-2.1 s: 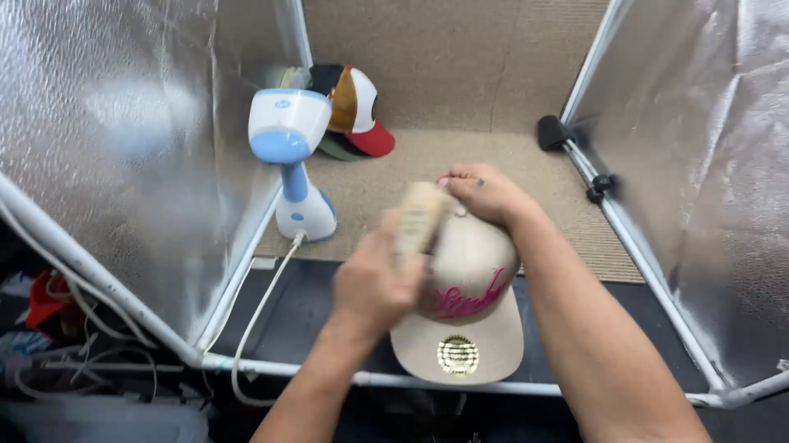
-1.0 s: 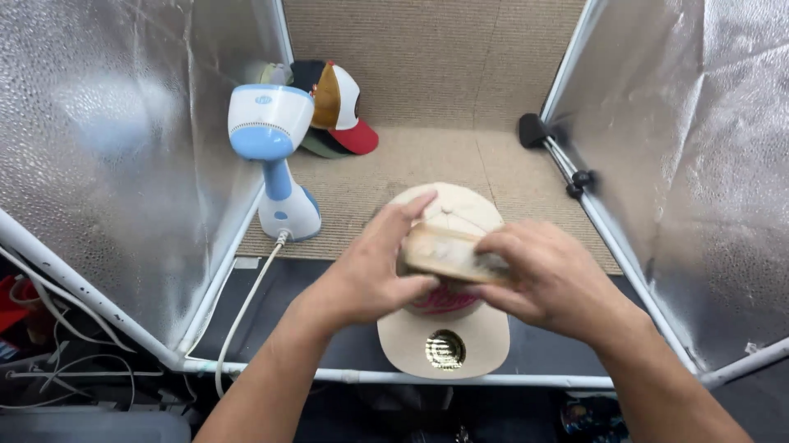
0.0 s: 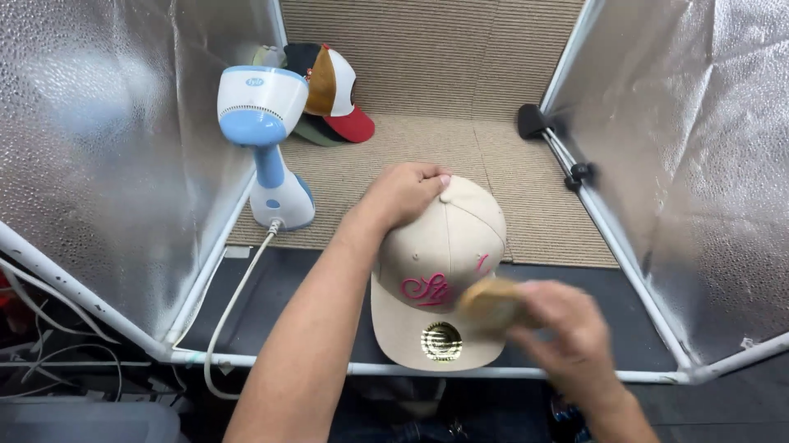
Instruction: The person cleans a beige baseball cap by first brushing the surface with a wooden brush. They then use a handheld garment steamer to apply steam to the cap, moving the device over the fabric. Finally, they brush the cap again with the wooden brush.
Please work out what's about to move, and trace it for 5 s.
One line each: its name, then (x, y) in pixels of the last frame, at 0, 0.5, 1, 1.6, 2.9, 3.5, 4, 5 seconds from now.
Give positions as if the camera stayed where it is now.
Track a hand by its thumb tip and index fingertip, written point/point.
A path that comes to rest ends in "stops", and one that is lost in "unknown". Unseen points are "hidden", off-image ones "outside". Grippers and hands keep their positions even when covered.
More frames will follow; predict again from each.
wooden brush: (496, 304) (496, 324) (515, 236) (454, 286) (480, 267) (537, 312) (440, 345) (367, 405)
right hand: (509, 331)/(523, 295) (519, 348)/(504, 299) (517, 267)/(544, 221) (461, 323)/(478, 267) (484, 306)/(507, 259) (544, 339)/(555, 307) (451, 383)/(456, 333) (382, 439)/(377, 391)

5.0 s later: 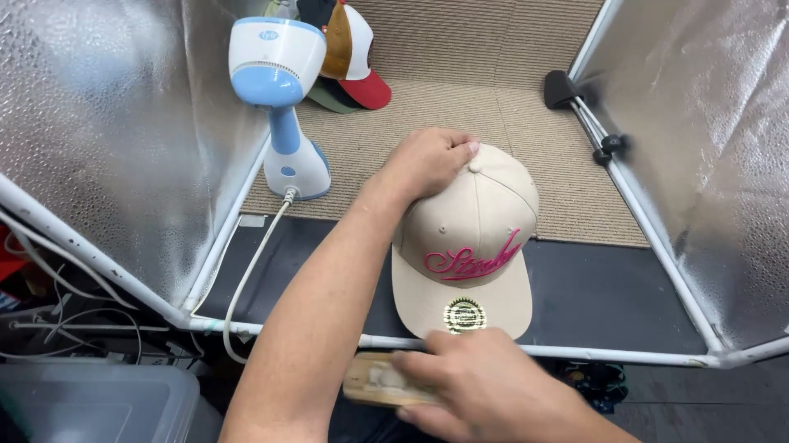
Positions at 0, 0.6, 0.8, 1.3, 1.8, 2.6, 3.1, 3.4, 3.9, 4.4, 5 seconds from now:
wooden brush: (388, 380) (465, 315) (598, 287) (554, 280) (536, 314) (471, 307) (536, 266) (506, 269) (546, 196) (557, 230) (481, 134)
left hand: (473, 144)/(478, 151) (473, 146)/(476, 156) (474, 145)/(478, 151) (472, 148)/(477, 149) (476, 144)/(471, 155) (476, 147)/(476, 157) (477, 145)/(481, 149) (476, 145)/(478, 142) (474, 144)/(471, 141) (484, 207)/(454, 172) (474, 214)/(450, 176)
right hand: (404, 415)/(398, 366) (490, 348)/(486, 303) (606, 317)/(613, 281) (575, 319)/(577, 279) (559, 357)/(558, 315) (496, 319)/(493, 285) (557, 270)/(562, 246) (528, 302)/(537, 241) (553, 207)/(557, 191) (571, 229)/(572, 200) (498, 172)/(483, 136)

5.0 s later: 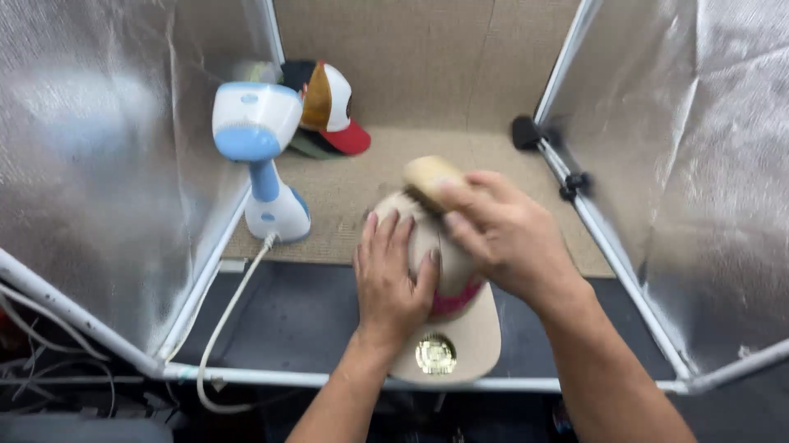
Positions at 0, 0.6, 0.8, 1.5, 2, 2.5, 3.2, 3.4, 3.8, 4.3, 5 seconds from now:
wooden brush: (436, 185) (456, 176) (480, 196) (514, 230) (414, 193) (503, 269) (524, 263) (497, 220) (442, 183) (432, 173) (378, 197)
left hand: (436, 256)/(413, 222) (433, 255)/(410, 221) (434, 255)/(410, 220) (434, 265)/(406, 223) (434, 264)/(409, 224) (430, 264)/(407, 224) (428, 266)/(409, 226) (474, 262)/(433, 206) (440, 221)/(425, 158) (427, 191)/(420, 169) (374, 191)/(368, 200)
right hand: (454, 217)/(438, 186) (475, 191)/(464, 171) (483, 195)/(471, 186) (530, 233)/(529, 206) (432, 210)/(421, 194) (507, 250)/(500, 250) (539, 270)/(542, 258) (483, 258)/(531, 230) (440, 294)/(447, 264) (423, 298)/(439, 262) (423, 300)/(438, 268)

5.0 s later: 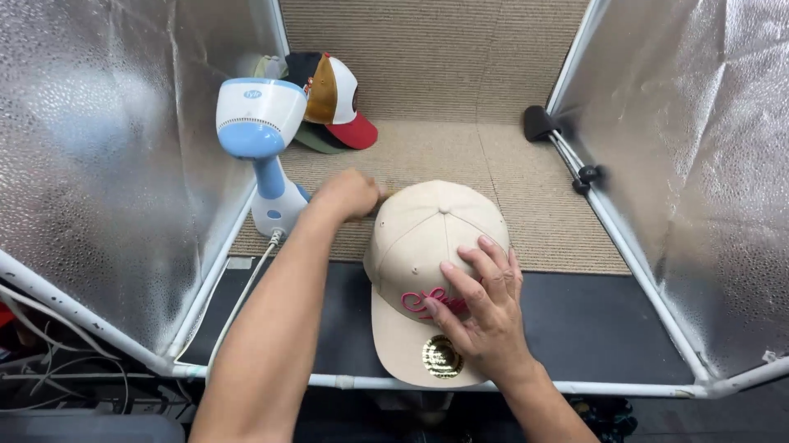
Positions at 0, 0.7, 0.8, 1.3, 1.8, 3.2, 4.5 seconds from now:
wooden brush: (383, 194) (484, 194) (452, 172) (443, 196) (369, 242) (428, 184) (556, 263)
left hand: (379, 188)/(373, 197) (471, 204)/(483, 186) (443, 168)/(447, 163) (443, 227)/(453, 202) (365, 258)/(348, 225) (415, 213)/(410, 189) (378, 304)/(358, 284)
right hand: (429, 302)/(444, 270) (428, 302)/(443, 270) (429, 302)/(446, 270) (432, 304)/(446, 269) (431, 305)/(448, 271) (460, 263)/(486, 202) (573, 256)/(565, 263)

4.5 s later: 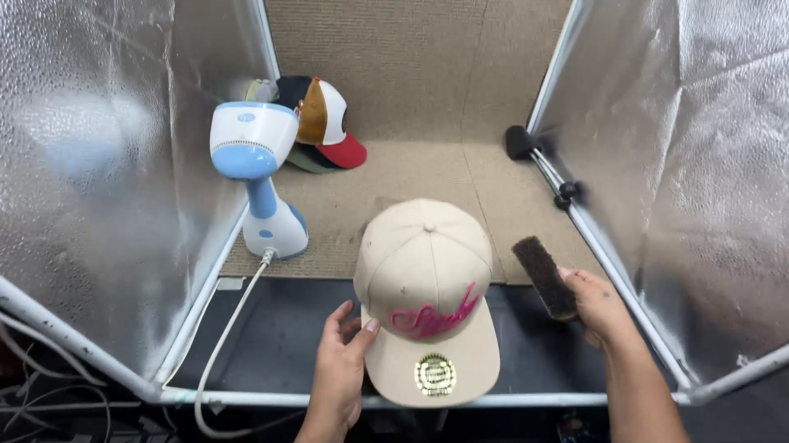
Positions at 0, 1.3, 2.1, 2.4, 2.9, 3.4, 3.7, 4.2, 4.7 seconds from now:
wooden brush: (544, 278) (540, 244) stops
blue and white garment steamer: (259, 186) (264, 170) (357, 90) (370, 87) (385, 87) (399, 89) (384, 85) (416, 79) (436, 81)
beige baseball cap with pink lettering: (427, 302) (444, 230) (437, 225) (438, 225) (440, 230) stops
left hand: (372, 321)/(351, 303) (286, 204)/(225, 195) (376, 121)/(372, 119) (385, 122)/(379, 125) (399, 124)/(389, 122) (413, 120)/(410, 118) (396, 119)/(387, 120) (432, 107)/(429, 122) (460, 119)/(452, 121)
right hand: (560, 271)/(553, 278) (505, 206)/(504, 185) (438, 239)/(452, 184) (438, 235)/(450, 184) (438, 230)/(450, 182) stops

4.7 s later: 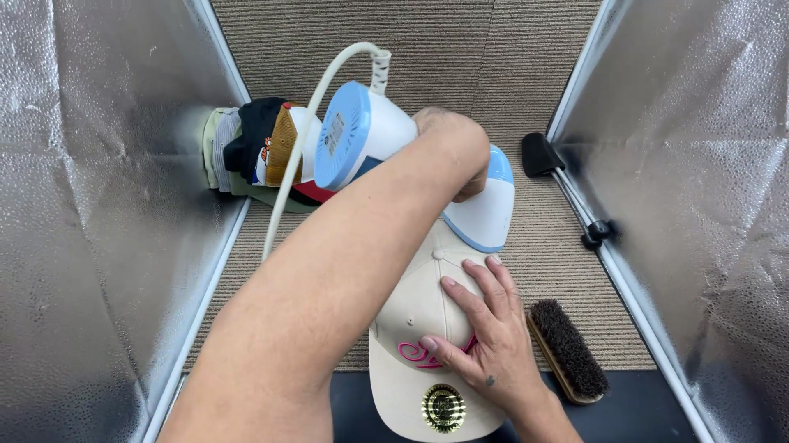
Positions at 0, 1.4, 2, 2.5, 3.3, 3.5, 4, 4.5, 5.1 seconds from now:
blue and white garment steamer: (417, 162) (303, 217) (297, 231) (305, 225) (355, 187) (298, 239) (284, 359) (341, 392) (347, 400)
beige baseball cap with pink lettering: (438, 327) (438, 326) (436, 326) (436, 326) (438, 329) (438, 329) (440, 326) (451, 324) (455, 325)
left hand: (455, 194)/(445, 189) (350, 217)/(343, 207) (335, 228)/(337, 208) (339, 224)/(341, 200) (377, 203)/(379, 195) (324, 240)/(322, 234) (321, 322)/(309, 321) (355, 387)/(349, 374) (362, 399)/(353, 364)
right hand: (429, 341)/(447, 284) (431, 339)/(447, 284) (442, 282)/(447, 251) (443, 282)/(445, 253) (445, 290)/(463, 261) (447, 291)/(465, 262) (417, 260)/(442, 224) (418, 245)/(417, 218) (407, 247)/(406, 232)

